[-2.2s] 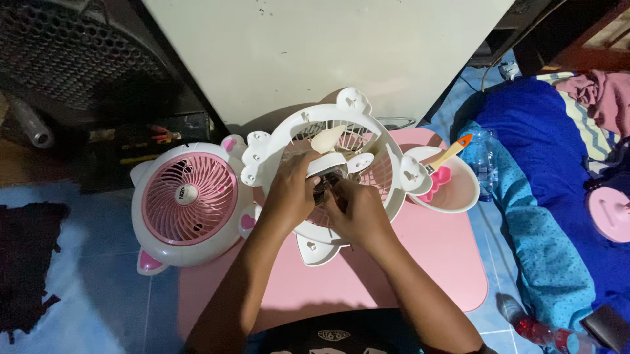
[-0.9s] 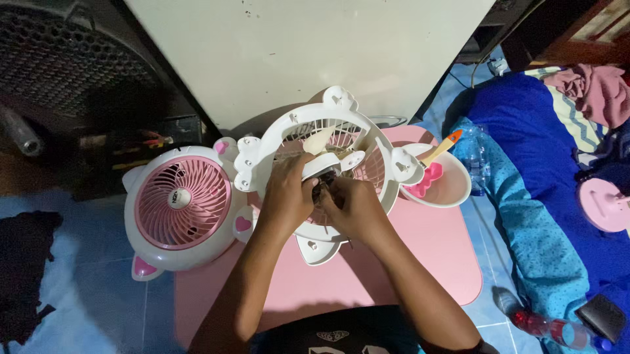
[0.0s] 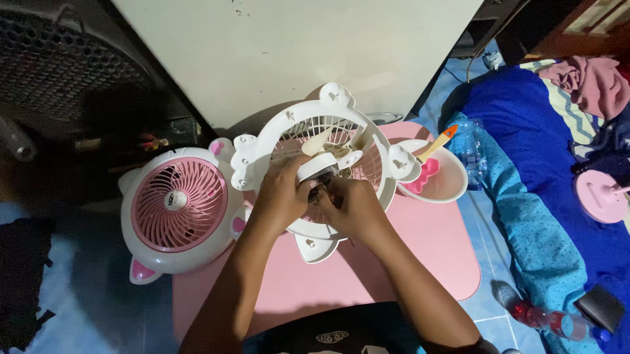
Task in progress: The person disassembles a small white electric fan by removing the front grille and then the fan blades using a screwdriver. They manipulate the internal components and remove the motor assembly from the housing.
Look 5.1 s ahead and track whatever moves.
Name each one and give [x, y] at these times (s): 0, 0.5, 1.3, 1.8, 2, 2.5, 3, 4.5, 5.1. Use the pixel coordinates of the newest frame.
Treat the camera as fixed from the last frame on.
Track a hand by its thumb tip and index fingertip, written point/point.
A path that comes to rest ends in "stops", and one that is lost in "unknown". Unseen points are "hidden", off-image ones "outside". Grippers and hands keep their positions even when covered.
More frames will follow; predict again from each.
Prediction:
right hand: [321, 196]/[330, 200] [320, 198]/[331, 200] [324, 198]/[329, 198] [321, 199]/[329, 199] [321, 198]/[329, 199] [320, 197]/[328, 196] [320, 194]/[327, 195] [320, 194]/[328, 202] [341, 182]/[344, 138]

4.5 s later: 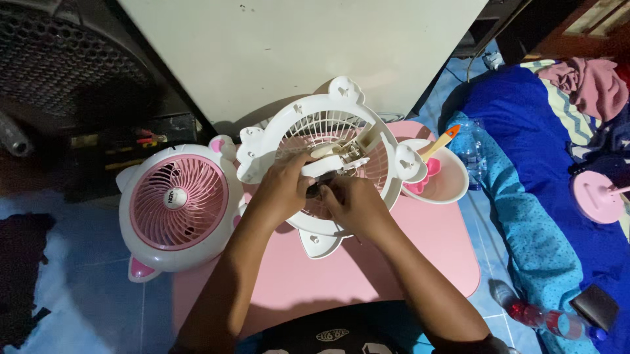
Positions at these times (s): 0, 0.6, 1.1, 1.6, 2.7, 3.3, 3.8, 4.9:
left hand: [311, 180]/[312, 158] [308, 180]/[309, 165] [309, 190]/[316, 166] [312, 195]/[312, 169] [309, 192]/[308, 162] [309, 190]/[313, 163] [305, 198]/[312, 165] [302, 185]/[313, 163]
right hand: [323, 192]/[331, 199] [345, 179]/[349, 135] [343, 190]/[339, 167] [349, 198]/[343, 172] [341, 210]/[343, 174] [339, 202]/[342, 172] [338, 202]/[343, 175] [340, 203]/[335, 172]

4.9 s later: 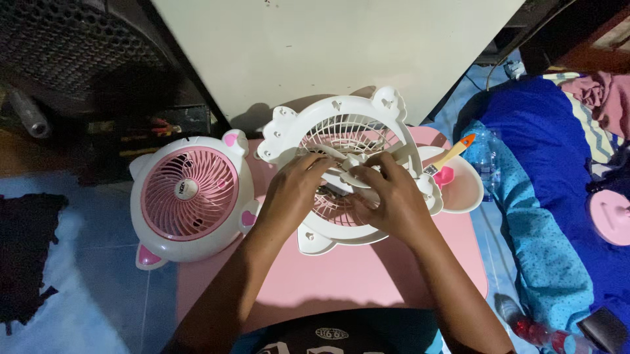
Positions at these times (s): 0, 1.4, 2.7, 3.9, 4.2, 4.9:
left hand: [318, 182]/[332, 160] [312, 181]/[327, 164] [313, 183]/[328, 166] [316, 185]/[329, 172] stops
right hand: [356, 202]/[354, 171] [365, 128]/[364, 122] [362, 130]/[358, 131] [354, 148]/[355, 142] stops

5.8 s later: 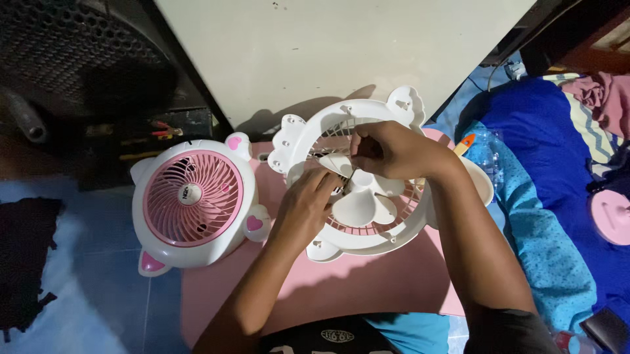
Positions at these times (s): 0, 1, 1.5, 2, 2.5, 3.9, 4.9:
left hand: [330, 207]/[339, 182] [321, 193]/[341, 172] [330, 197]/[338, 184] [333, 195]/[342, 182] [328, 201]/[343, 187] [327, 202]/[333, 201] [325, 204]/[333, 205]
right hand: [358, 164]/[355, 158] [359, 162]/[358, 156] [368, 158]/[367, 151] [367, 159]/[369, 153] [365, 160]/[368, 153] [357, 161]/[363, 154] [352, 159]/[356, 154]

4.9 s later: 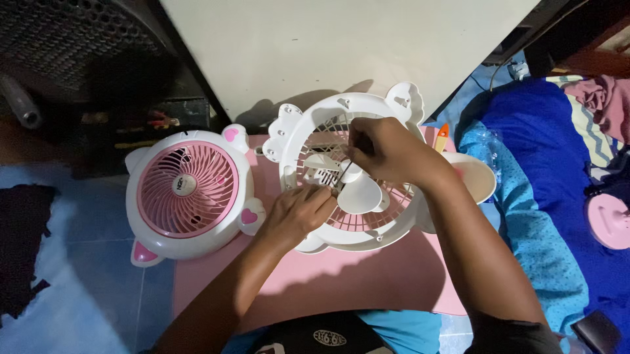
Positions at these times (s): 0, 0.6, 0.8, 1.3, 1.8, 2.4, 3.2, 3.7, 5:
left hand: [323, 197]/[330, 198] [324, 204]/[327, 204] [323, 202]/[326, 201] [325, 199]/[328, 199] [324, 201]/[327, 201] [324, 201]/[328, 198] [325, 198]/[327, 201] [324, 199]/[327, 201] [329, 192]/[335, 180]
right hand: [351, 153]/[355, 147] [347, 159]/[355, 151] [340, 163]/[356, 160] [341, 161]/[359, 155] [335, 152]/[354, 149] [341, 157]/[355, 151] [344, 161]/[346, 154] [349, 165]/[343, 161] [350, 221]/[352, 175]

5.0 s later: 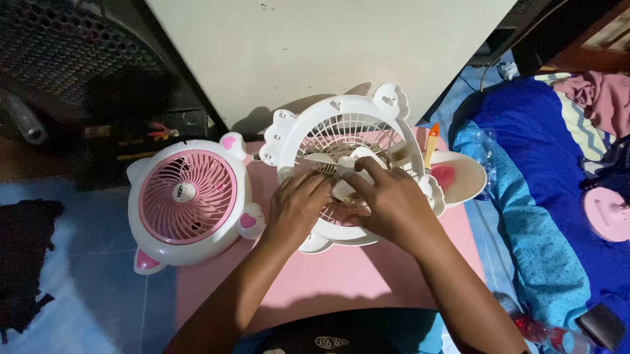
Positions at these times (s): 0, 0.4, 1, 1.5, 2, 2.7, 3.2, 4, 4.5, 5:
left hand: [324, 192]/[329, 180] [328, 193]/[332, 178] [323, 188]/[333, 174] [327, 194]/[338, 170] [329, 186]/[325, 163] [326, 176]/[319, 166] [328, 176]/[320, 173] [328, 179]/[325, 169] [324, 177]/[319, 170] [325, 175]/[321, 172]
right hand: [346, 219]/[345, 175] [353, 204]/[350, 174] [356, 205]/[355, 178] [358, 200]/[373, 168] [369, 161]/[397, 139] [336, 215]/[352, 157] [341, 207]/[349, 155] [344, 208]/[350, 155] [367, 166]/[372, 141] [368, 162]/[357, 162]

